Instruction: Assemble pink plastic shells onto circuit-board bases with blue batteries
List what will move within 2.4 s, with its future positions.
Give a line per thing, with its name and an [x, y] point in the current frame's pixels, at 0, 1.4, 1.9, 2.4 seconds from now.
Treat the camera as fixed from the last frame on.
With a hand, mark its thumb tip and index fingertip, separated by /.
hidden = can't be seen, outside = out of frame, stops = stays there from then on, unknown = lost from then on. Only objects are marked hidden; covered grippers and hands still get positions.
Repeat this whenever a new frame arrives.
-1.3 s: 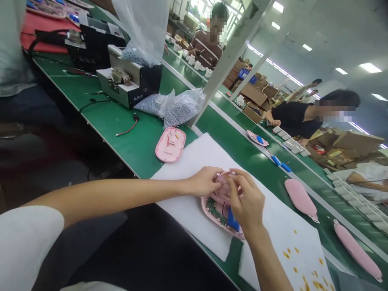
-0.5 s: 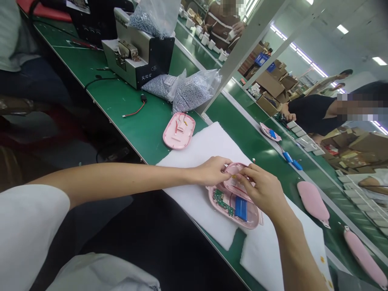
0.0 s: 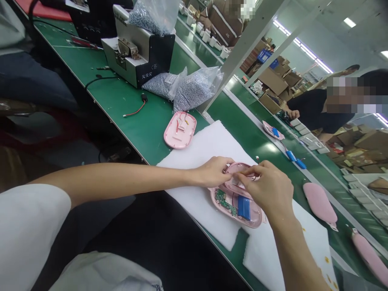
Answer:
pink plastic shell cover: [239, 179] hidden outside outside
pink circuit-board base with blue battery: [236, 206] hidden outside outside
right hand: [238, 172]/[248, 177] outside outside outside

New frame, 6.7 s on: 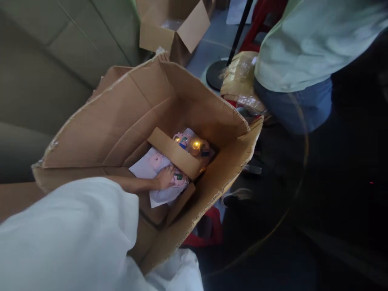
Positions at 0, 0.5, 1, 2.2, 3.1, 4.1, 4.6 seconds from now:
pink circuit-board base with blue battery: [177, 177] [231, 242] hidden hidden hidden hidden hidden

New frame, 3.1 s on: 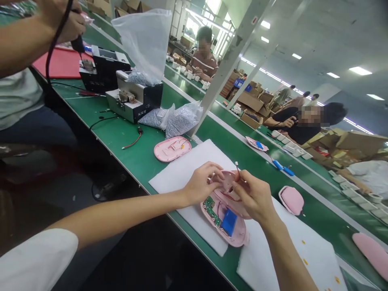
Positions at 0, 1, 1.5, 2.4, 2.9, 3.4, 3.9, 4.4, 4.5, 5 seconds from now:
pink plastic shell cover: [233, 192] hidden hidden [222, 186] [221, 185] [226, 188] [220, 203] [223, 199] [236, 178] [255, 154]
pink circuit-board base with blue battery: [223, 220] [223, 220] [223, 220] [223, 220] [223, 220] [223, 220] [223, 220] [231, 219] [247, 196] [293, 176]
right hand: [235, 182]/[236, 186] outside outside [227, 183]/[228, 189] [222, 180]/[223, 185] [227, 176]/[232, 181] [226, 220]/[227, 205] [239, 242]/[252, 214] [280, 278]/[288, 259] outside

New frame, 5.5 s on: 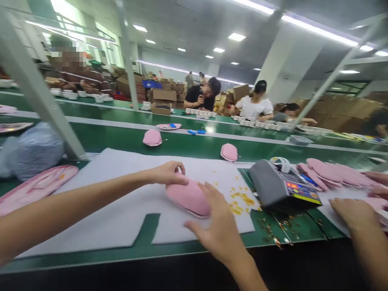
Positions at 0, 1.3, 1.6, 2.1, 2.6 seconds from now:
pink plastic shell cover: [190, 196] [167, 200] [161, 191] stops
pink circuit-board base with blue battery: [189, 209] [158, 227] stops
left hand: [189, 182]/[184, 176] [130, 200]/[133, 189] [134, 199]/[136, 187] [136, 197]/[139, 189] [135, 199]/[137, 191]
right hand: [197, 218]/[204, 188] [146, 193]/[149, 173] [138, 190]/[143, 174] [134, 184]/[142, 184] [137, 192]/[144, 194]

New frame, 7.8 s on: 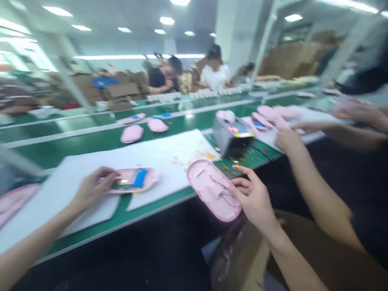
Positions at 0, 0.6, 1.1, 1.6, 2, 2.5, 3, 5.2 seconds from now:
pink plastic shell cover: [213, 190] [159, 170] [119, 156] [105, 173] [109, 173] [106, 174] [107, 176] [92, 140]
pink circuit-board base with blue battery: [129, 180] [138, 185] [140, 188] [140, 188] [140, 188] [140, 188] [140, 188] [111, 145]
left hand: [120, 169]/[116, 175] [90, 171]/[96, 174] [91, 170]/[96, 172] [99, 176]/[104, 177] [101, 177]/[105, 176] [98, 177]/[98, 169] [100, 181]/[105, 171] outside
right hand: [227, 185]/[234, 169] [154, 163]/[168, 148] [115, 157]/[145, 144] [108, 174]/[89, 158] [109, 163]/[110, 151] [100, 170]/[104, 153] [82, 167]/[96, 171] [98, 147]/[110, 135]

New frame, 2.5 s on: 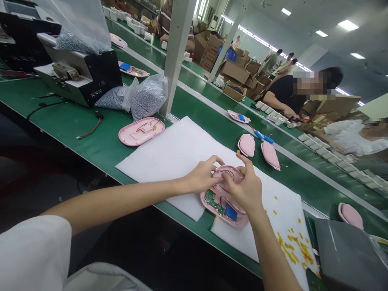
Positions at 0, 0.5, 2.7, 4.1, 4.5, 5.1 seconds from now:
pink plastic shell cover: [230, 183] [232, 189] [216, 118] hidden hidden [280, 164]
pink circuit-board base with blue battery: [224, 206] [224, 206] [213, 126] hidden hidden hidden
left hand: [225, 181]/[224, 168] [218, 180]/[224, 173] [134, 65]/[142, 72] unknown
right hand: [228, 174]/[237, 157] [238, 175]/[235, 181] [211, 124]/[224, 121] unknown

